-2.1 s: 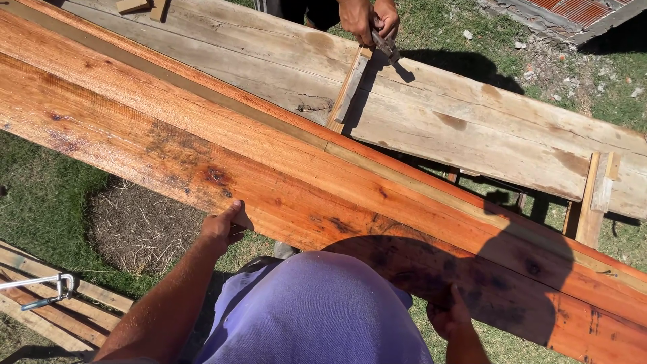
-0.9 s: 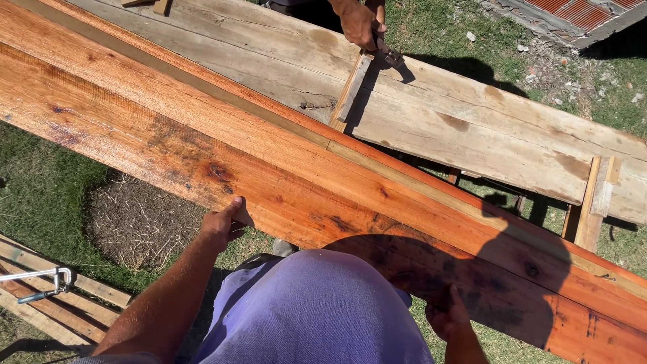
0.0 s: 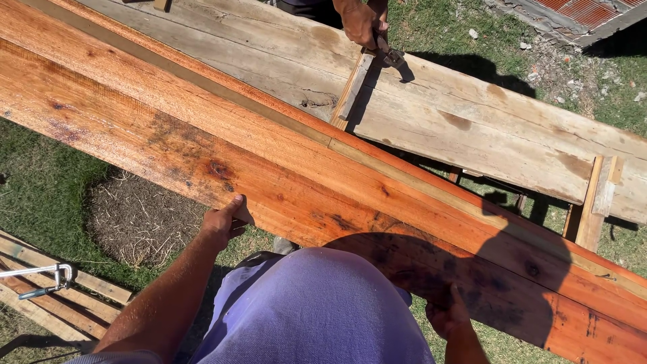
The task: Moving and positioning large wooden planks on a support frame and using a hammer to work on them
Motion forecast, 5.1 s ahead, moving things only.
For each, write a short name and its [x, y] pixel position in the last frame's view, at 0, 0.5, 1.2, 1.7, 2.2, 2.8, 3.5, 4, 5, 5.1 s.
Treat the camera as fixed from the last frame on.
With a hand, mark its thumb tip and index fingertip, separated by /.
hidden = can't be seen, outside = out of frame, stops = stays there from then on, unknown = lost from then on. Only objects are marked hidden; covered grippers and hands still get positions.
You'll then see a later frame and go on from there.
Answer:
left hand: [241, 196]/[241, 211] [240, 196]/[241, 211] [240, 197]/[240, 212] [222, 183]/[222, 193] [223, 182]/[221, 198] stops

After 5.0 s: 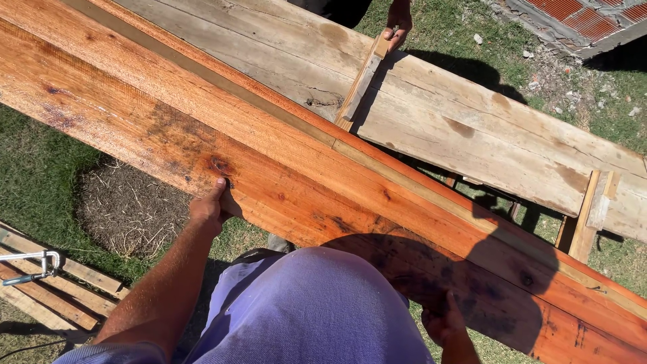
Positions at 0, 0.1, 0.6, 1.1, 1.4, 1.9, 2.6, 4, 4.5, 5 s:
left hand: [223, 178]/[219, 193] [224, 178]/[220, 194] [224, 178]/[221, 194] [224, 177]/[221, 193] [223, 177]/[204, 201] [223, 178]/[216, 196] [223, 178]/[221, 195] [223, 178]/[219, 195] [223, 178]/[218, 195] [223, 179]/[215, 199]

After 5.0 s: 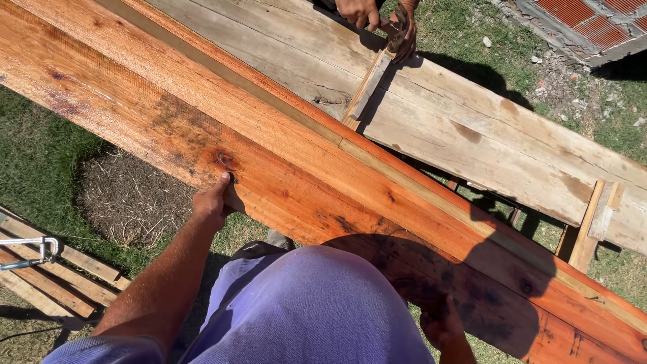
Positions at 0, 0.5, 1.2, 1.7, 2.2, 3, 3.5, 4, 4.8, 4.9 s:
left hand: [226, 172]/[218, 192] [227, 172]/[223, 190] [226, 172]/[219, 189] [227, 172]/[217, 189] [227, 171]/[220, 187] [227, 172]/[217, 190] [226, 172]/[204, 195] [227, 172]/[206, 194] [227, 171]/[221, 189] [227, 171]/[222, 189]

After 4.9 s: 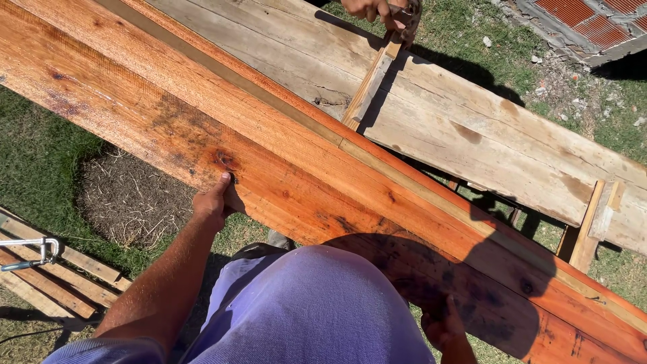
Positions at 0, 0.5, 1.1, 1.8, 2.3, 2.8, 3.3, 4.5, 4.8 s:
long reddish varnished plank panel: [329, 181] [329, 181] [329, 181] [328, 180] [329, 182] [327, 186] [318, 202] stops
left hand: [228, 172]/[224, 189] [228, 172]/[227, 188] [228, 171]/[214, 192] [227, 172]/[219, 191] [252, 199]/[226, 210] [375, 120]/[343, 90] [366, 123]/[344, 99] [358, 121]/[353, 93] [355, 121]/[353, 93]
right hand: [449, 291]/[434, 293] [449, 291]/[434, 293] [449, 291]/[433, 293] [449, 291]/[434, 293] [448, 295]/[434, 294] [438, 307]/[436, 301] [446, 299]/[431, 297] stops

